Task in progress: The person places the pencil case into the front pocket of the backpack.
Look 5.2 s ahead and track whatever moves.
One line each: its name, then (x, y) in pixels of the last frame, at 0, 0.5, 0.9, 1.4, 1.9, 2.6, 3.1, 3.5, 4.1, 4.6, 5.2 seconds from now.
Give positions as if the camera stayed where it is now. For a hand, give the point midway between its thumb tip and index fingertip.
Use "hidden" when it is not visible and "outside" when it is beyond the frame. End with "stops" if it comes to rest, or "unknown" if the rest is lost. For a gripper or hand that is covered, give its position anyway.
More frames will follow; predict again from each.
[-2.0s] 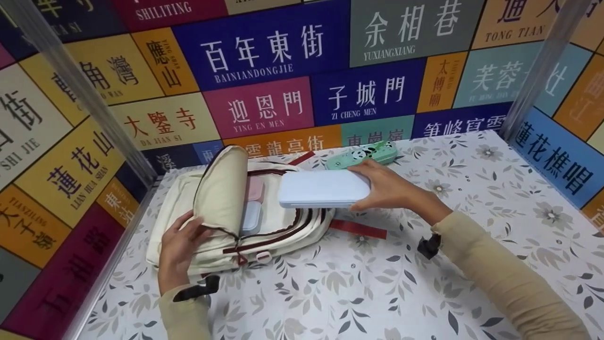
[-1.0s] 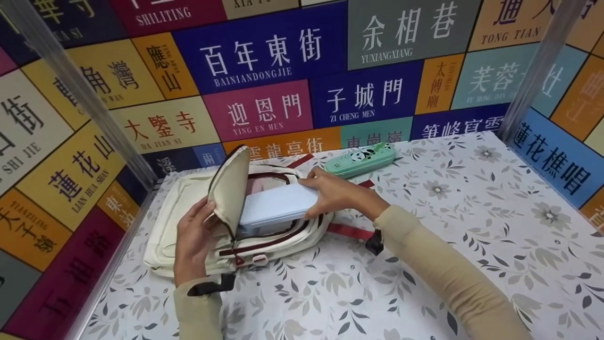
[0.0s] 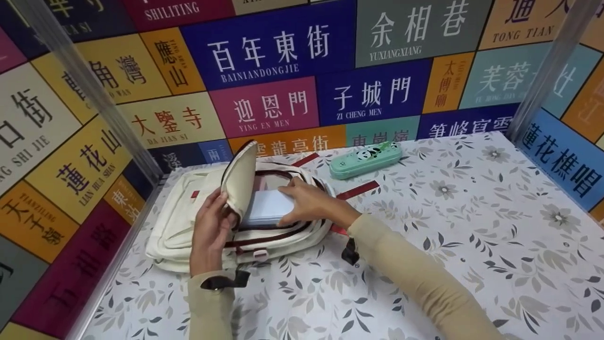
light blue pencil case: (267, 208) (266, 211) (269, 207) (264, 205) (263, 207) (259, 204) (255, 205) (252, 207) (254, 212) stops
left hand: (231, 187) (225, 195) (217, 195) stops
right hand: (284, 201) (282, 205) (292, 197) (284, 194) (289, 191) (287, 183) (281, 182) (274, 185) (303, 166) (360, 150) (382, 156)

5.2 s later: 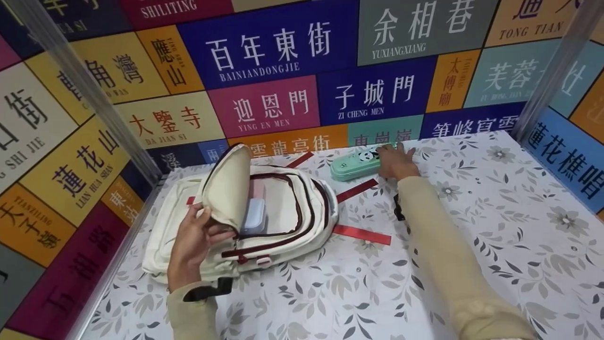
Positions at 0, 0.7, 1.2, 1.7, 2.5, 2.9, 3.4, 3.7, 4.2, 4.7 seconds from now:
green panda pencil case: (368, 162) (375, 168) (368, 162) (341, 154) (288, 180) (285, 178) (279, 179) (276, 182) (265, 185) (271, 185)
right hand: (385, 156) (404, 163) (401, 162) (375, 152) (323, 171) (320, 168) (314, 169) (310, 176) (289, 178) (306, 165)

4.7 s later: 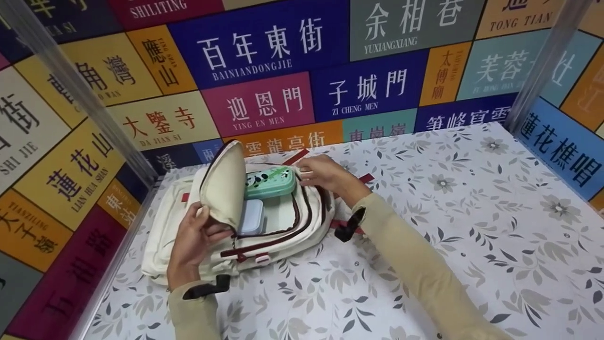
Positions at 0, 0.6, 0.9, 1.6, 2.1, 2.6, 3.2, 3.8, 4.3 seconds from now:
green panda pencil case: (267, 182) (264, 182) (259, 182) (253, 183) (251, 184) (251, 185) (259, 187) hidden hidden
left hand: (216, 201) (216, 202) (217, 202) (215, 206) (216, 205) (217, 207) (245, 197) (273, 210) (277, 211)
right hand: (302, 161) (294, 168) (285, 169) (269, 174) (269, 174) (272, 175) (292, 175) (295, 177) (303, 199)

